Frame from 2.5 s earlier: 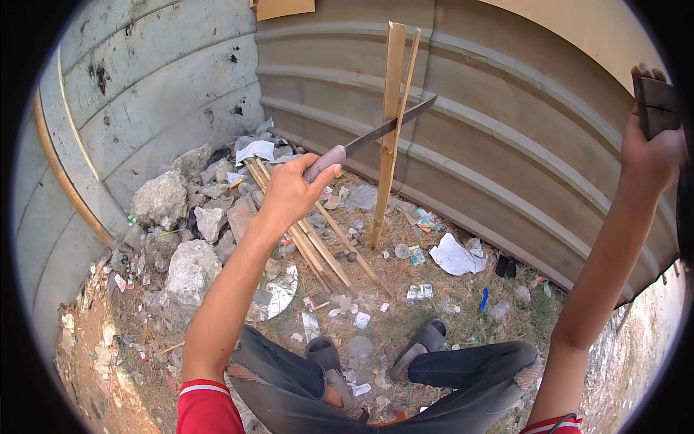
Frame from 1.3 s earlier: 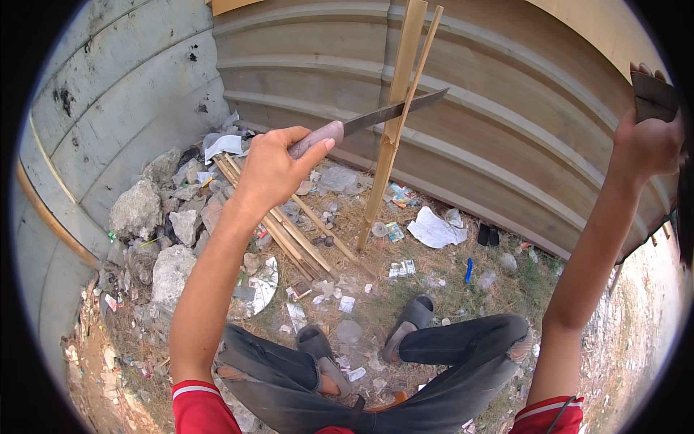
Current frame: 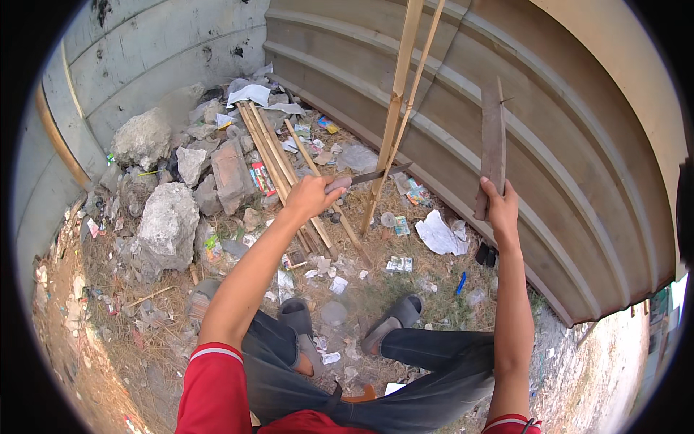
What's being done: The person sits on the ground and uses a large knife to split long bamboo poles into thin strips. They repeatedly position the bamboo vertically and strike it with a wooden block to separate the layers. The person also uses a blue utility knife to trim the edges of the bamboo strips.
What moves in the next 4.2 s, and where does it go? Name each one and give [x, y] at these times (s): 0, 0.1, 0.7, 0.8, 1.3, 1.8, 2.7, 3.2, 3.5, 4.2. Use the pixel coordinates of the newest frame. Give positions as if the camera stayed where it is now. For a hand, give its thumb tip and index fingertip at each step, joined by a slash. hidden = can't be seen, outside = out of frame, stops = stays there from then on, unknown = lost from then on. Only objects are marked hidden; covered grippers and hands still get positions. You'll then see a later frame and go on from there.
large knife with pinkish handle: [363, 178] [368, 176] [360, 182] [363, 184] [337, 240] [343, 239] [308, 251] [279, 228] [279, 212] [373, 265]
dark wooden block: [492, 146] [554, 108] [489, 118] [557, 120] [396, 229] [416, 230] [379, 248] stops
wide split bamboo strip: [396, 103] [404, 114] [390, 127] [395, 130] [347, 129] [329, 164] stops
thin bamboo strip: [410, 109] [417, 114] [401, 127] [407, 129] [327, 116] [275, 204] [275, 204] [276, 194] [288, 120] [254, 140]
left hand: [344, 191]/[333, 185] [350, 190]/[340, 184] [347, 197]/[338, 194] [347, 199]/[339, 195] [327, 248]/[322, 243] [328, 241]/[317, 246] [330, 302]/[316, 290] [322, 341]/[305, 318] [296, 339]/[284, 321] [234, 379]/[218, 372]
right hand: [492, 170]/[494, 174] [529, 137]/[529, 144] [473, 156]/[476, 158] [533, 122]/[532, 123] [403, 258]/[415, 254] [406, 251]/[411, 255] [311, 287]/[315, 286] [285, 242]/[295, 243] [277, 233]/[285, 238] [362, 269]/[365, 272]

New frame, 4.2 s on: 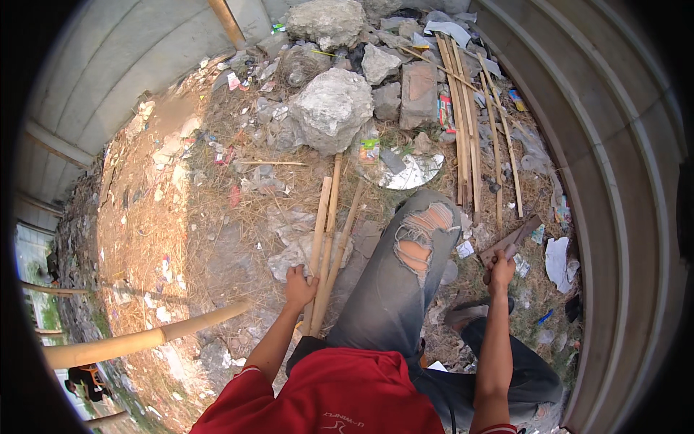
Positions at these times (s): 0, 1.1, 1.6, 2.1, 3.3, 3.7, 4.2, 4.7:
large knife with pinkish handle: [507, 252] [502, 253] [501, 252] [504, 253] [509, 252] [570, 243] [617, 272] [632, 258]
round bamboo pole: [327, 244] [336, 237] [335, 218] [305, 186] [452, 33] [542, 85] [539, 154] [548, 163]
pale split bamboo strip: [317, 244] [325, 235] [318, 228] [301, 193] [536, 141] stops
brownish split bamboo strip: [340, 250] [345, 238] [330, 231] [318, 205] [559, 153] stops
left hand: [315, 277]/[302, 263] [330, 281]/[320, 256] [312, 262]/[313, 241] [264, 242]/[272, 214] [475, 34]/[461, 26] [564, 100]/[556, 89] [563, 169]/[558, 146] [565, 187]/[562, 182]
right hand: [498, 249]/[498, 253] [494, 250]/[487, 251] [487, 252]/[486, 255] [488, 255]/[487, 257] [488, 255]/[487, 257] [544, 248]/[543, 250] [588, 272]/[587, 272] [594, 297]/[597, 284]

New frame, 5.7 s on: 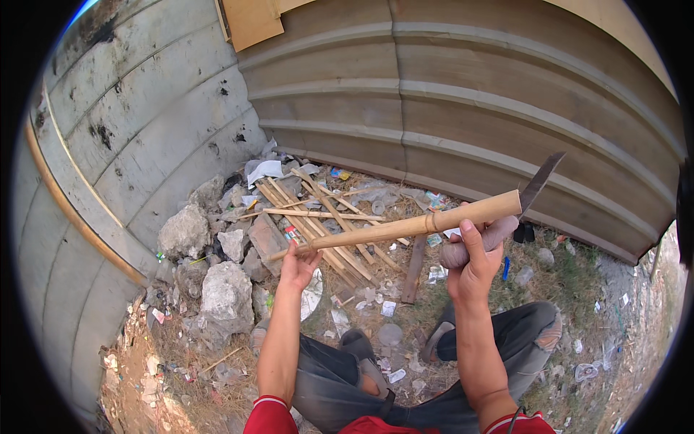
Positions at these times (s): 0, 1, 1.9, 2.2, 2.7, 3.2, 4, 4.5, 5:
large knife with pinkish handle: [520, 206] [435, 193] [392, 249] [388, 250] [387, 251] [388, 252] [355, 252] [336, 245] [317, 233]
round bamboo pole: [390, 229] [371, 271] [372, 232] [371, 233] [373, 233] [372, 232] [332, 233] [333, 225] [325, 218]
left hand: [288, 241]/[302, 243] [370, 272]/[371, 254] [366, 252]/[366, 235] [365, 252]/[365, 235] [367, 252]/[365, 236] [369, 252]/[365, 235] [345, 264]/[377, 245] [331, 248]/[355, 254] [321, 251]/[346, 252]
right hand: [465, 223]/[475, 207] [412, 260]/[419, 237] [409, 332]/[417, 275] [406, 330]/[412, 276] [404, 333]/[413, 276] [405, 337]/[414, 280] [371, 316]/[373, 262] [395, 323]/[401, 253] [408, 288]/[420, 279]

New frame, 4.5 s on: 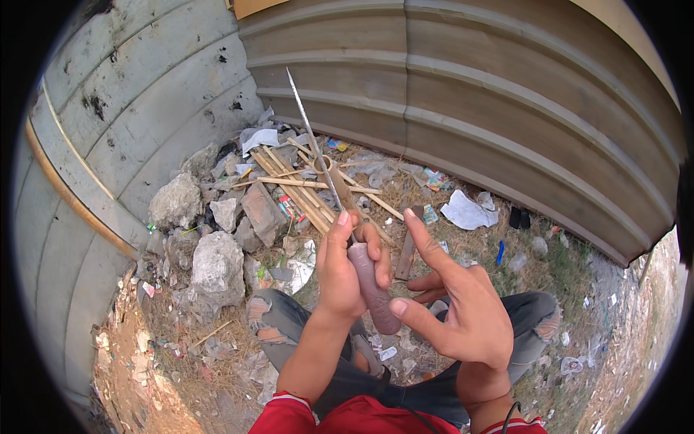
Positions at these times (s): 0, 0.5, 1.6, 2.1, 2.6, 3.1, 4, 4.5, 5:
large knife with pinkish handle: [343, 212] [323, 199] [283, 203] [310, 208] [322, 204] [314, 214] [322, 200] [342, 204] [333, 204]
dark wooden block: [409, 244] [413, 240] [427, 234] [485, 124] outside outside [436, 10] outside [398, 120]
round bamboo pole: [340, 190] [332, 183] [321, 183] [313, 190] [314, 196] [315, 202] [329, 188] [344, 185] [352, 182]
left hand: [337, 214]/[362, 223] [326, 218]/[353, 220] [271, 226]/[296, 219] [311, 220]/[332, 225] [327, 222]/[348, 226] [320, 229]/[341, 235] [316, 221]/[330, 226] [336, 221]/[350, 227] [322, 206]/[350, 207]
right hand: [404, 297]/[412, 223] [403, 264]/[415, 255] [428, 249]/[427, 250] [489, 173]/[483, 147] [531, 37]/[447, 7] [410, 4]/outside [440, 50]/[427, 44] outside [447, 165]/[445, 154]

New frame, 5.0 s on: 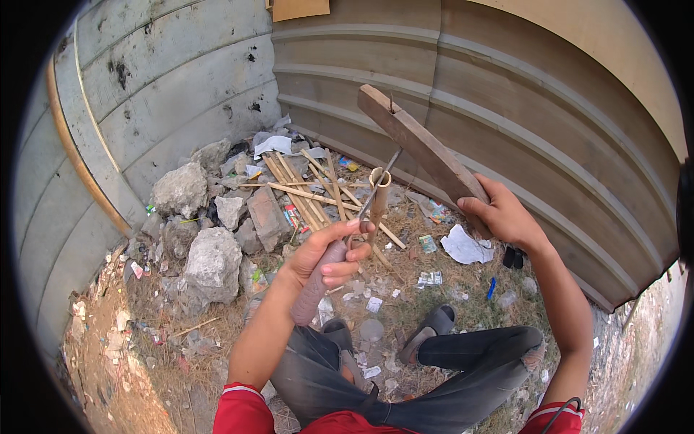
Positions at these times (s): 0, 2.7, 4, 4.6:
large knife with pinkish handle: [358, 220] [386, 151] [373, 204] [379, 210]
dark wooden block: [425, 152] hidden [540, 101] [486, 99]
round bamboo pole: [378, 203] [396, 171] [389, 168] [406, 178]
left hand: [348, 220]/[372, 226] [355, 170]/[344, 168] [352, 225]/[346, 223] [366, 226]/[359, 227]

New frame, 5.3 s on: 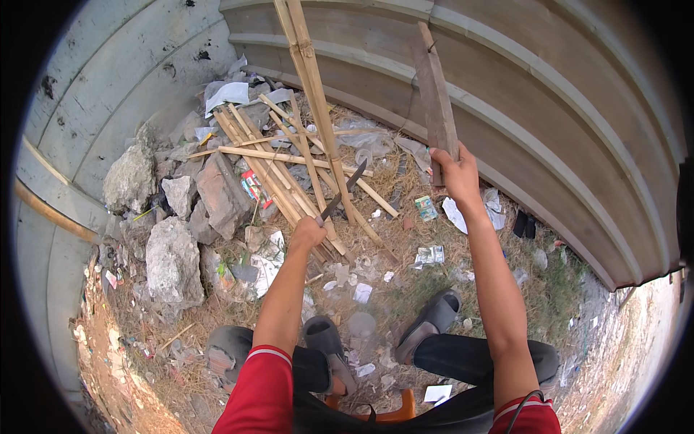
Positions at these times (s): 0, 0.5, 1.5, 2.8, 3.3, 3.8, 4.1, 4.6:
large knife with pinkish handle: [339, 195] [346, 213] [354, 228] [348, 225] stops
dark wooden block: [436, 103] [391, 216] [409, 235] [426, 225] [435, 230] [383, 226] [426, 142] [404, 153]
round bamboo pole: [320, 109] [316, 118] [444, 161] [297, 151] [360, 123] [356, 119] [330, 131] [316, 131]
left hand: [322, 229]/[315, 228] [325, 246]/[318, 244] [338, 249]/[331, 252] [339, 259]/[329, 261] [342, 250]/[333, 252] [343, 251]/[333, 255] [340, 256]/[330, 261] [341, 258]/[330, 263]
right hand: [433, 156]/[436, 153] [391, 256]/[407, 245] [417, 148]/[420, 141] [418, 261]/[442, 250] [431, 265]/[432, 267] [394, 253]/[403, 251] [402, 206]/[404, 211] [400, 217]/[405, 221]

